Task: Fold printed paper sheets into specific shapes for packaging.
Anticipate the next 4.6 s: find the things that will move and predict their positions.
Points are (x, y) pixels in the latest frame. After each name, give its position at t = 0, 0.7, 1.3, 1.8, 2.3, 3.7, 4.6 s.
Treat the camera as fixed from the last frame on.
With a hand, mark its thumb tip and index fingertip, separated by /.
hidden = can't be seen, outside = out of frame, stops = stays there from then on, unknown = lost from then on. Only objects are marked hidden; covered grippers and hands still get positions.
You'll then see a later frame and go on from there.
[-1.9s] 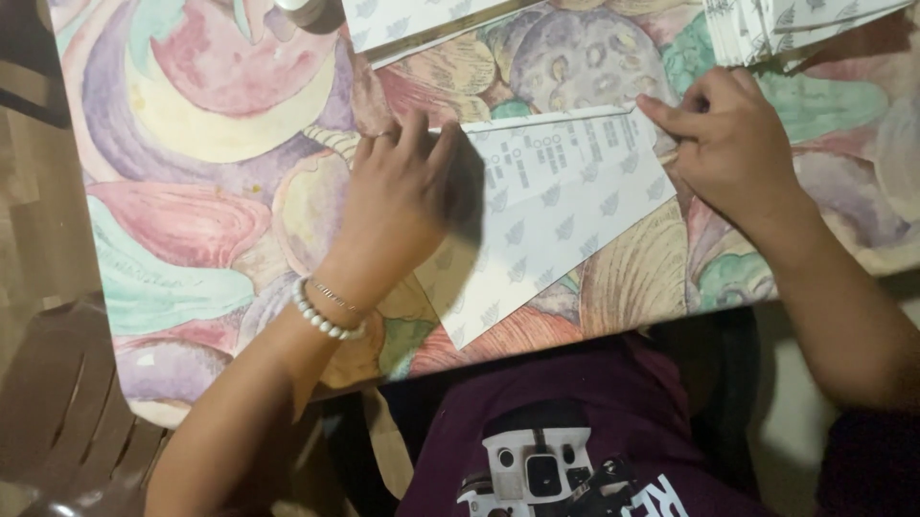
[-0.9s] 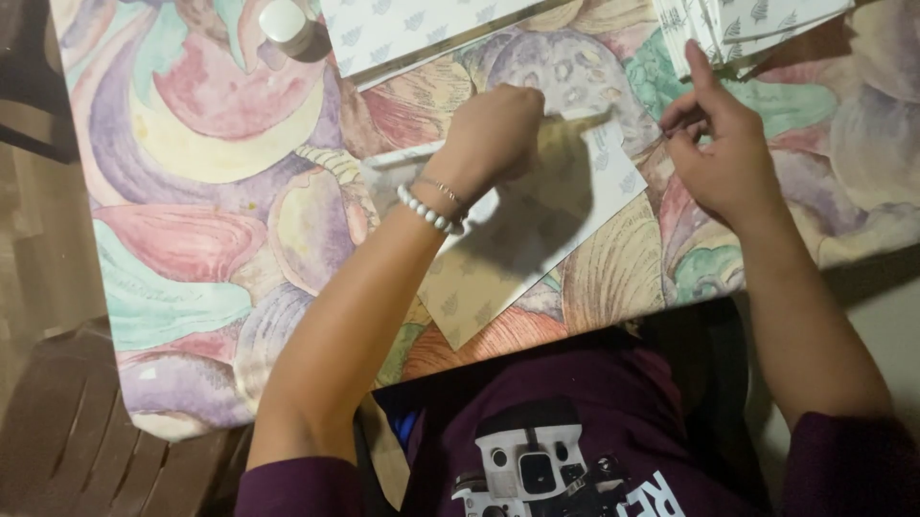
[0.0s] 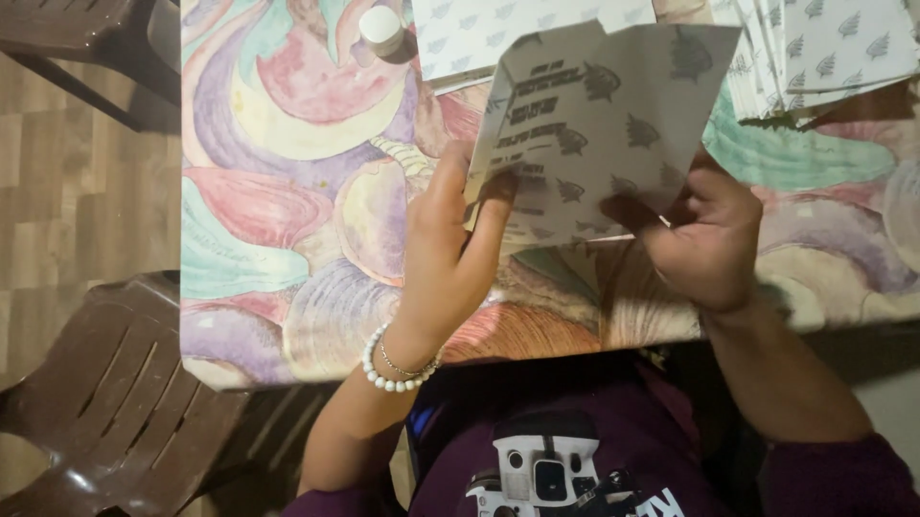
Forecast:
white leaf-printed paper sheet: (597, 132) (594, 232) (563, 198) (587, 206) (603, 218) (595, 228) (570, 237)
left hand: (496, 191)/(506, 173) (466, 217)/(467, 180) (438, 210)/(446, 211) (461, 258)/(471, 257) (478, 279)/(477, 279) (474, 287)/(488, 273) (462, 296)/(479, 286)
right hand: (605, 211)/(628, 175) (641, 175)/(532, 159) (532, 269)/(506, 250) (513, 332)/(502, 298) (529, 313)/(513, 292) (601, 276)/(592, 273) (579, 231)/(578, 229)

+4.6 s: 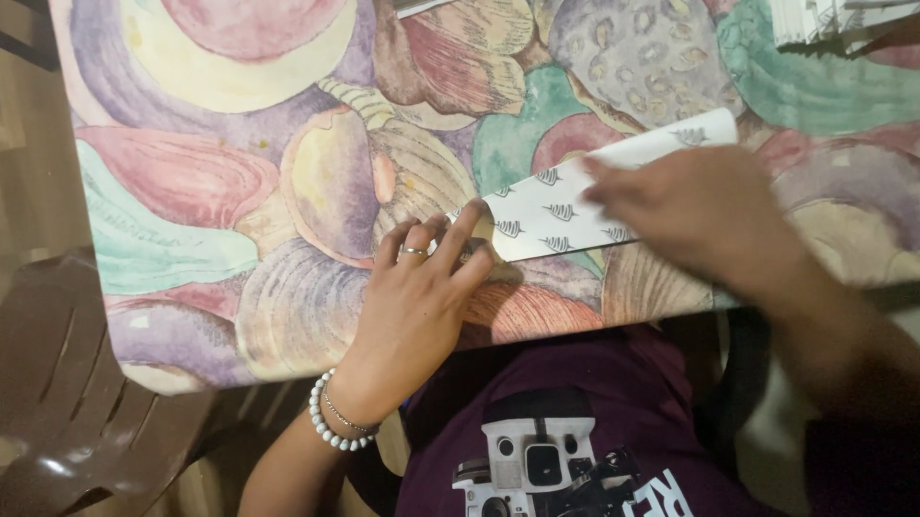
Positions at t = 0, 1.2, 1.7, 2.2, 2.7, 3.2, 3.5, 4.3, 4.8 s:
white leaf-printed paper sheet: (578, 201) (612, 187) (611, 190) (580, 180) (605, 186) (599, 186) (603, 190) (594, 175) (614, 189)
left hand: (454, 274)/(473, 262) (472, 268)/(501, 259) (462, 278)/(496, 258) (455, 285)/(489, 266) (452, 281)/(539, 236) (478, 265)/(530, 244) (468, 266)/(525, 214) (504, 268)/(538, 209) (487, 267)/(560, 228)
right hand: (588, 193)/(584, 188) (678, 232)/(661, 225) (671, 243)/(660, 228) (538, 228)/(520, 185) (710, 113)/(715, 118) (651, 232)/(634, 220) (685, 229)/(664, 224) (572, 242)/(556, 177) (690, 149)/(701, 119)

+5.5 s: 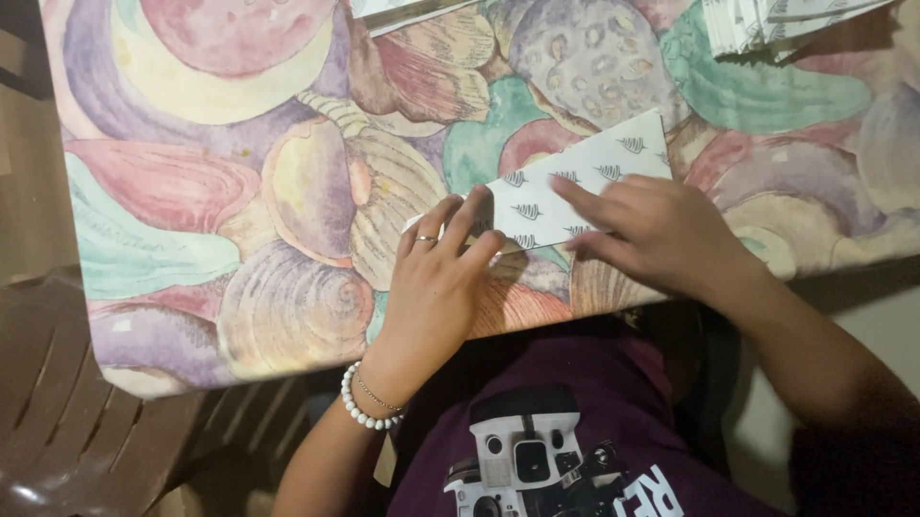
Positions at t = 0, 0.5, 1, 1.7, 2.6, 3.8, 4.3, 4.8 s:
white leaf-printed paper sheet: (568, 190) (575, 193) (576, 206) outside outside stops
left hand: (466, 260)/(491, 252) (466, 265)/(496, 252) (484, 261)/(493, 242) (449, 285)/(415, 221) outside (415, 3)/outside outside/(397, 15) outside
right hand: (570, 246)/(550, 185) (644, 135)/(656, 131) (590, 158)/(601, 147) (760, 8)/(748, 1) outside outside outside outside

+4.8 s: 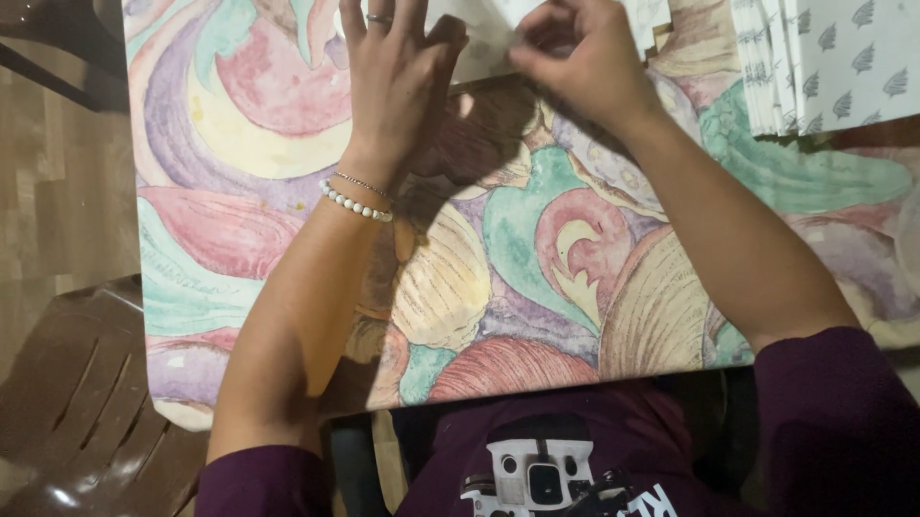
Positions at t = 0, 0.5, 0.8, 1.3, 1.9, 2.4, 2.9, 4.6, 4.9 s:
white leaf-printed paper sheet: (492, 29) (524, 19) (537, 149) (548, 92) (545, 84) (538, 78) (541, 92) (509, 81) (502, 88)
left hand: (473, 19)/(444, 47) (386, 1)/(428, 14) (448, 105)/(454, 102) (409, 118)/(408, 78) (408, 105)/(407, 100) (397, 106)/(399, 95) (393, 114)/(398, 92) (384, 124)/(393, 106) (383, 120)/(387, 90)

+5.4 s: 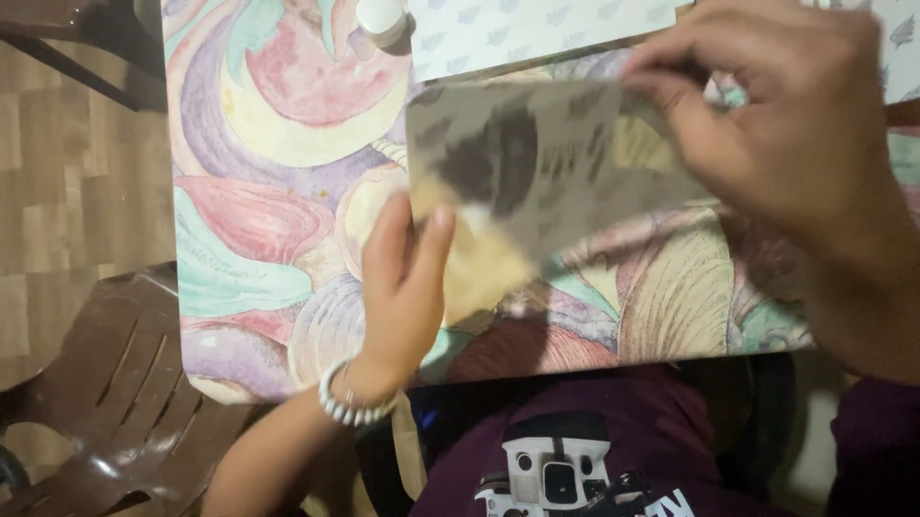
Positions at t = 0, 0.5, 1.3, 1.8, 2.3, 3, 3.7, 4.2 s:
white leaf-printed paper sheet: (546, 175) (541, 259) (555, 255) (553, 258) (556, 259) (548, 260) (552, 251) (553, 250)
left hand: (444, 209)/(424, 254) (478, 174)/(474, 169) (445, 170)/(466, 168) (471, 191)/(469, 188) (450, 187)/(447, 196) (453, 187)/(486, 157) (480, 219)/(485, 189) (464, 212)/(512, 164)
right hand: (644, 63)/(638, 73) (540, 158)/(538, 158) (561, 173)/(546, 167) (578, 177)/(518, 165) (577, 178)/(493, 162) (583, 189)/(531, 182) (618, 182)/(547, 160) (634, 175)/(553, 158)

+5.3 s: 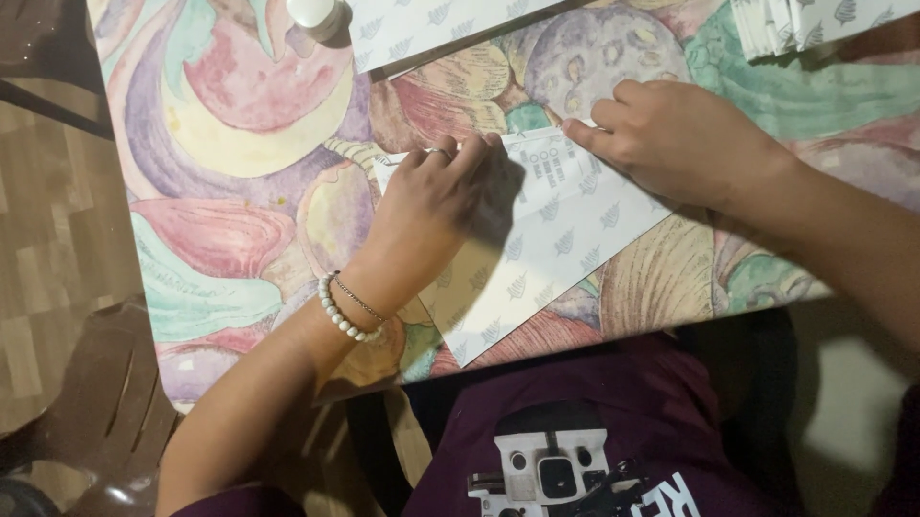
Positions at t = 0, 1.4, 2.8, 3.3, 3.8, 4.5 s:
left hand: (464, 191)/(480, 162) (488, 190)/(505, 132) (463, 196)/(471, 140) (461, 198)/(469, 138) (472, 187)/(469, 147) (476, 189)/(494, 156)
right hand: (622, 137)/(568, 125) (597, 157)/(559, 111) (567, 167)/(544, 138) (568, 164)/(545, 134) (575, 163)/(550, 132) (678, 154)/(680, 120)

